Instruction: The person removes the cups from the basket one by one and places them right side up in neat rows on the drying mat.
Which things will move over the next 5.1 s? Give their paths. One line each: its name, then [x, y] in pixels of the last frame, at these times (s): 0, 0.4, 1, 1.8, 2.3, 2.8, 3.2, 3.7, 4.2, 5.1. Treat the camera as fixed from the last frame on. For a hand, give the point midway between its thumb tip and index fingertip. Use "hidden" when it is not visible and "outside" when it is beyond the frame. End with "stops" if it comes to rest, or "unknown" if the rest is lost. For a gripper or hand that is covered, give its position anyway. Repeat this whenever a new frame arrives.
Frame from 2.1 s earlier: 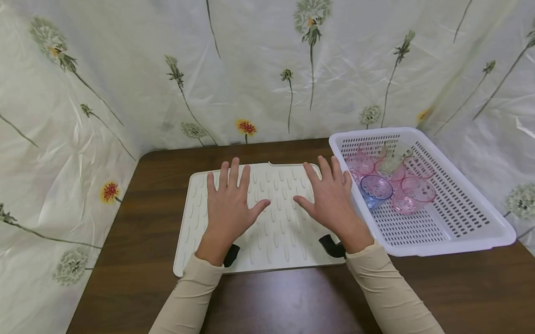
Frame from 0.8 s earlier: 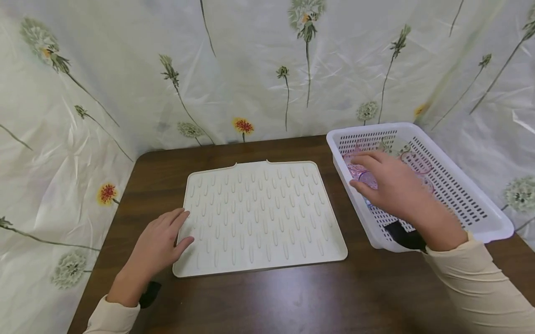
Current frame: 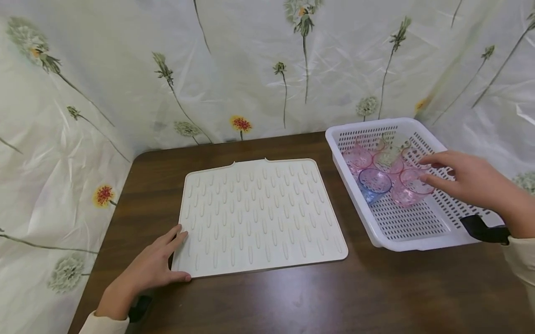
pink transparent cup: [412, 187] [412, 187] [412, 187] [410, 189] [411, 189] [420, 186] [430, 179] [429, 159] [391, 139] [307, 157]
right hand: [424, 172] [425, 172] [427, 177] [415, 184] [414, 184] [425, 179] [438, 172] [434, 151] [400, 135] [314, 152]

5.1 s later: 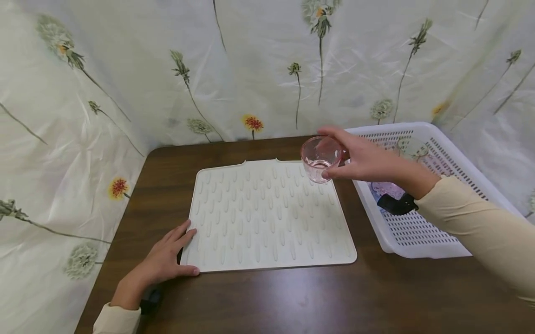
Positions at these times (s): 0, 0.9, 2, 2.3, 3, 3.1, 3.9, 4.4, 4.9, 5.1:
pink transparent cup: [320, 159] [259, 171] [229, 168] [224, 169] [216, 174] stops
right hand: [327, 154] [268, 169] [239, 164] [234, 164] [227, 171] [227, 171] [235, 170] [261, 151] [329, 159] [365, 160]

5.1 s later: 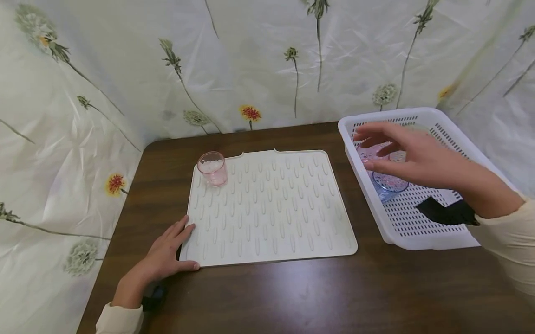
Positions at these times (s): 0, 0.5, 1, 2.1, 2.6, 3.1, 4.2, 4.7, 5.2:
blue transparent cup: [389, 184] [389, 184] [389, 184] [391, 186] [392, 190] [393, 191] [394, 194] [394, 190] [394, 187]
right hand: [366, 151] [409, 158] [410, 167] [405, 182] [403, 188] [396, 189] [394, 194] [393, 188] [396, 182]

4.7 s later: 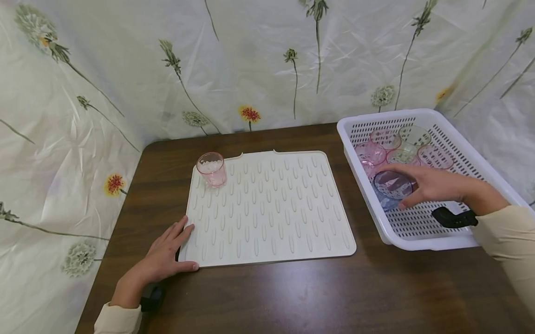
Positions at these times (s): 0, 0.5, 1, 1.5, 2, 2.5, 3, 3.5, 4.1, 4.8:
blue transparent cup: [392, 190] [392, 187] [391, 177] [391, 161] [380, 152] [356, 145] [319, 144] [277, 152] [253, 158] [246, 163]
right hand: [391, 189] [395, 183] [394, 173] [393, 160] [383, 152] [360, 145] [323, 144] [284, 150] [261, 156] [255, 160]

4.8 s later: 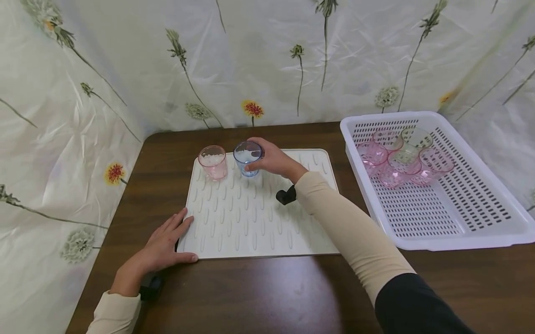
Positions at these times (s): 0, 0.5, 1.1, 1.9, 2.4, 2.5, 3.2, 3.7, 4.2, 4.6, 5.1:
right hand: [257, 156] [255, 158] [255, 159] [261, 152] [312, 147] [328, 147] [431, 142] [434, 148] [436, 150] [430, 153] [437, 147]

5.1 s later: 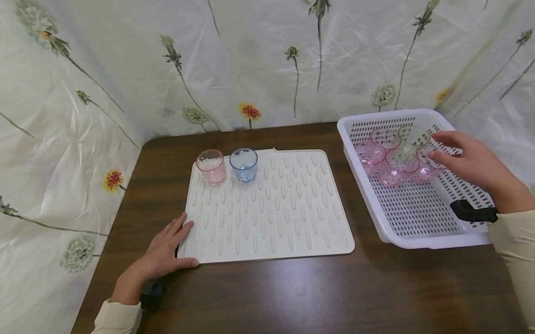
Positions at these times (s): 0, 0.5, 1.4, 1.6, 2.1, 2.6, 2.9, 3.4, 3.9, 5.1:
pink transparent cup: [429, 164] [429, 164] [426, 163] [426, 166] [422, 169] [421, 169] [420, 171] [438, 158] [426, 134] [324, 140]
right hand: [434, 144] [433, 153] [431, 156] [431, 160] [424, 164] [422, 165] [423, 165] [441, 151] [432, 133] [329, 136]

